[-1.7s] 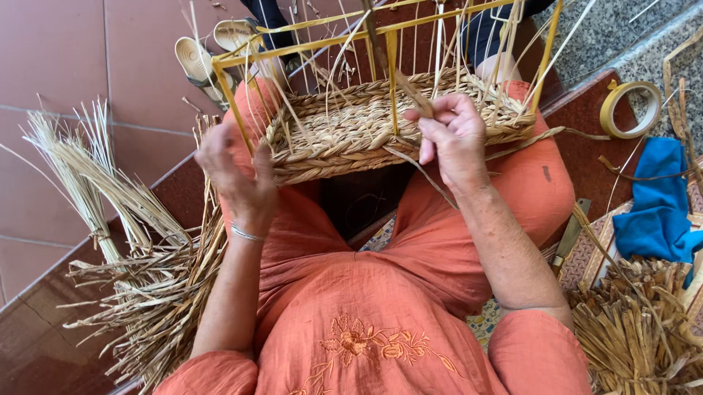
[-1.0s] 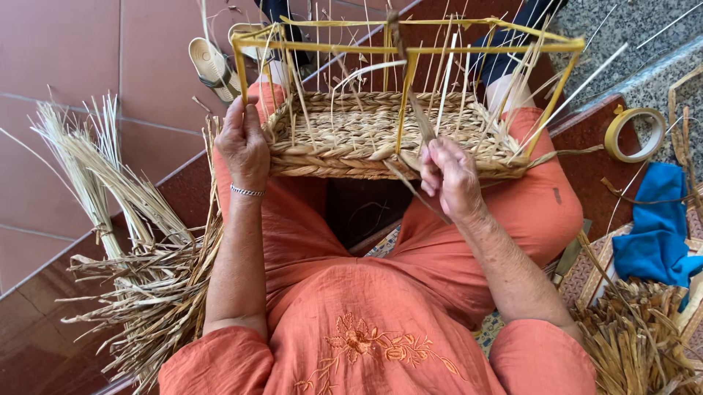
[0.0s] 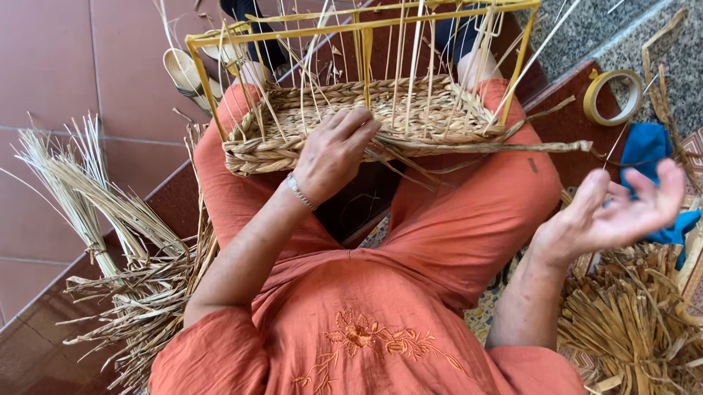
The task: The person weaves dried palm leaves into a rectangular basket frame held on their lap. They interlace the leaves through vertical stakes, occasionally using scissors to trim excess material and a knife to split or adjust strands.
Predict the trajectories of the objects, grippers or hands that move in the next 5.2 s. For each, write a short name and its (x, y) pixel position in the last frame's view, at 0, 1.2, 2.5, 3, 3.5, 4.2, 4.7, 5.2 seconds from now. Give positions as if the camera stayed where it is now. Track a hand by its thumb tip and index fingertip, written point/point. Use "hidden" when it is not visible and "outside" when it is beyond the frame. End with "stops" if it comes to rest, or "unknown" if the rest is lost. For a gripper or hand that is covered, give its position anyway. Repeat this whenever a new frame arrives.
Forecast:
dried palm leaf strand: (483, 147) (503, 126) (509, 150) (475, 143) (481, 153) (481, 153) (481, 153) hidden
dried palm leaf strand: hidden hidden hidden (199, 183) (303, 210) (348, 224) (584, 184) (502, 138)
left hand: (363, 138)/(374, 123) (397, 164)/(395, 137) (199, 168)/(192, 164) (193, 194)/(195, 199) (285, 237)/(283, 227) (329, 254)/(331, 251) (351, 179)/(353, 161) (377, 142)/(375, 136)
right hand: (596, 173)/(646, 167) (413, 122)/(419, 122) (540, 143)/(551, 136) (484, 146)/(491, 143) (341, 195)/(320, 173) (375, 166)/(355, 155) (698, 101)/outside (422, 147)/(421, 142)

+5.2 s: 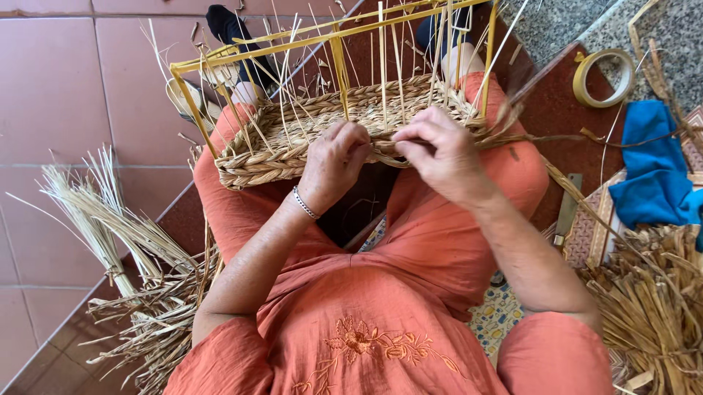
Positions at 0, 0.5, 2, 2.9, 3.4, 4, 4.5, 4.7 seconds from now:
dried palm leaf strand: (489, 129) (476, 128) (425, 141) (409, 148) (439, 136) (498, 121) hidden hidden
left hand: (367, 146)/(363, 140) (368, 148)/(364, 139) (384, 150)/(385, 141) (380, 145)/(380, 133) (377, 131)/(383, 111) (395, 148)/(403, 130) (414, 142)/(412, 122) (408, 143)/(412, 128)
right hand: (411, 146)/(410, 141) (383, 146)/(388, 143) (436, 122)/(444, 121) (409, 147)/(433, 143) (427, 157)/(431, 152) (415, 145)/(413, 129) (413, 132)/(400, 111) (425, 110)/(419, 107)

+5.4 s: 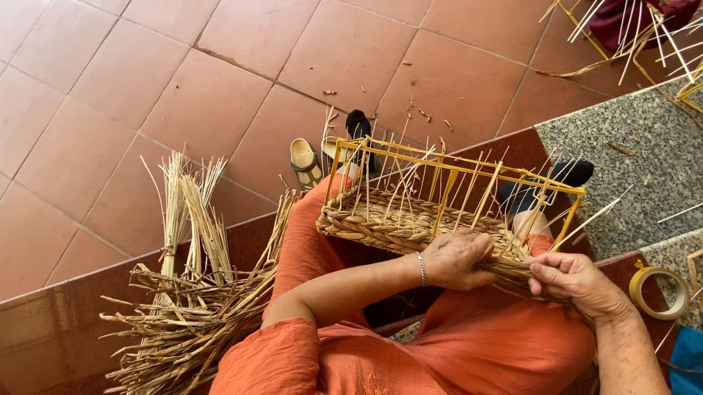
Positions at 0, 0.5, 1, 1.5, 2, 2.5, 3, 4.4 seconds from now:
woven rectangular basket with yellow frame: (439, 214) (438, 204) (430, 211) (421, 213) (414, 210) (421, 210) (415, 209) (430, 214)
left hand: (492, 271)/(485, 251) (483, 253)/(482, 243) (470, 260)/(470, 250) (466, 245)/(465, 228) (451, 240)/(454, 229) (458, 265)/(476, 248) (480, 256)/(475, 249) (510, 219)/(511, 211)
right hand: (532, 264)/(521, 266) (497, 247)/(504, 245) (482, 255)/(486, 252) (484, 273)/(494, 271) (492, 287)/(506, 276) (502, 264)/(507, 263) (505, 266)/(506, 275) (526, 218)/(528, 220)

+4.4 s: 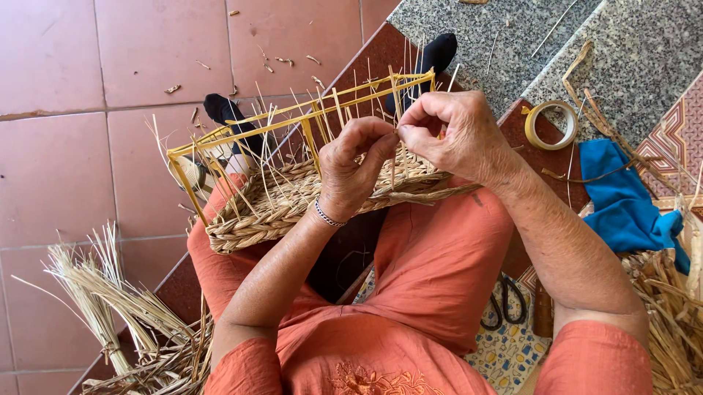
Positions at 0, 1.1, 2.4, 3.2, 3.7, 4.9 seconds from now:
black-handled scissors: (504, 291) (504, 291) (504, 291) (504, 291) (483, 282) (431, 227)
left hand: (393, 138)/(389, 130) (400, 148)/(394, 142) (392, 139)/(389, 136) (380, 183)/(379, 168) (364, 171)/(363, 166) (392, 178)/(386, 175)
right hand: (406, 129)/(408, 129) (414, 139)/(411, 142) (442, 114)/(435, 119) (540, 207)/(531, 203) (476, 300)/(491, 285) (431, 247)/(443, 210)

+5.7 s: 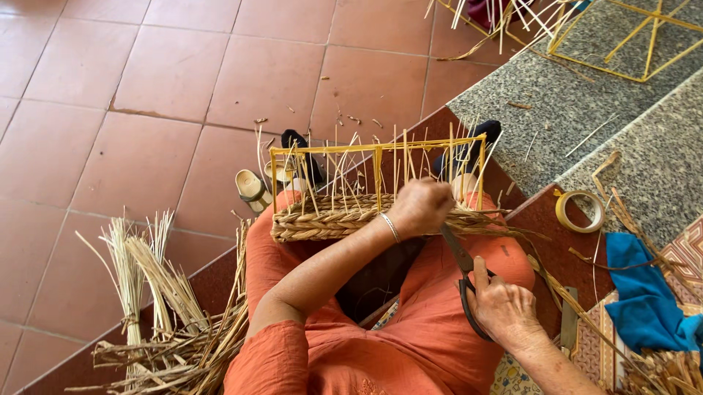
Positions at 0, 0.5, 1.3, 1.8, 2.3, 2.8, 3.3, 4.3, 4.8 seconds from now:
black-handled scissors: (465, 269) (474, 277) (547, 311) (568, 361) (535, 366) stops
left hand: (455, 200)/(444, 206) (444, 173)/(433, 177) (483, 340)/(476, 334) (435, 245)/(439, 237) (424, 218)/(417, 215) (417, 214)/(419, 197) (425, 219)/(438, 207) (449, 232)/(449, 218) (437, 244)/(445, 236)
right hand: (466, 289)/(481, 256) (481, 292)/(488, 265) (508, 325)/(527, 306) (549, 369)/(570, 357) (523, 326)/(540, 314) (450, 242)/(458, 237) (449, 242)/(456, 243) (461, 227)/(471, 229) (452, 226)/(465, 221)

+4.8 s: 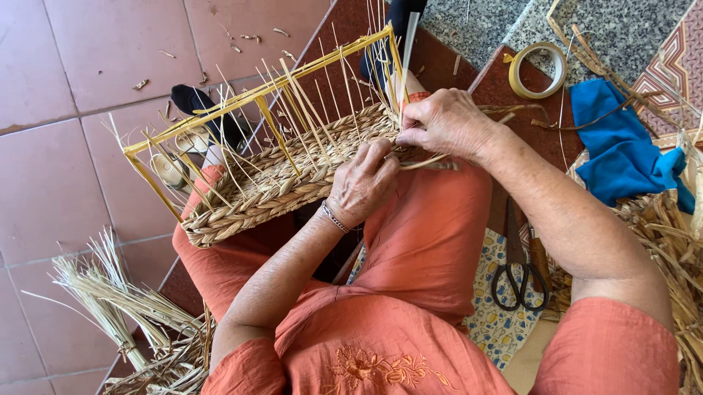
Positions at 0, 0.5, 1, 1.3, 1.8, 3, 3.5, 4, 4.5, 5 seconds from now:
dried palm leaf strand: hidden hidden hidden hidden hidden hidden (158, 287) (344, 223) (536, 139) (494, 102)
left hand: (387, 171)/(391, 162) (377, 132)/(361, 100) (385, 155)/(391, 141) (395, 131)/(405, 120) (404, 138)/(400, 126) (207, 269)/(201, 266) (177, 278)/(185, 278) (334, 244)/(330, 237) (393, 142)/(388, 116) (382, 168)/(384, 160)
right hand: (399, 143)/(412, 131) (468, 140)/(482, 141) (436, 166)/(443, 137) (432, 152)/(430, 137) (424, 127)/(428, 122) (501, 110)/(510, 86) (462, 125)/(470, 112) (387, 174)/(367, 168) (553, 62)/(571, 61) (400, 145)/(413, 136)

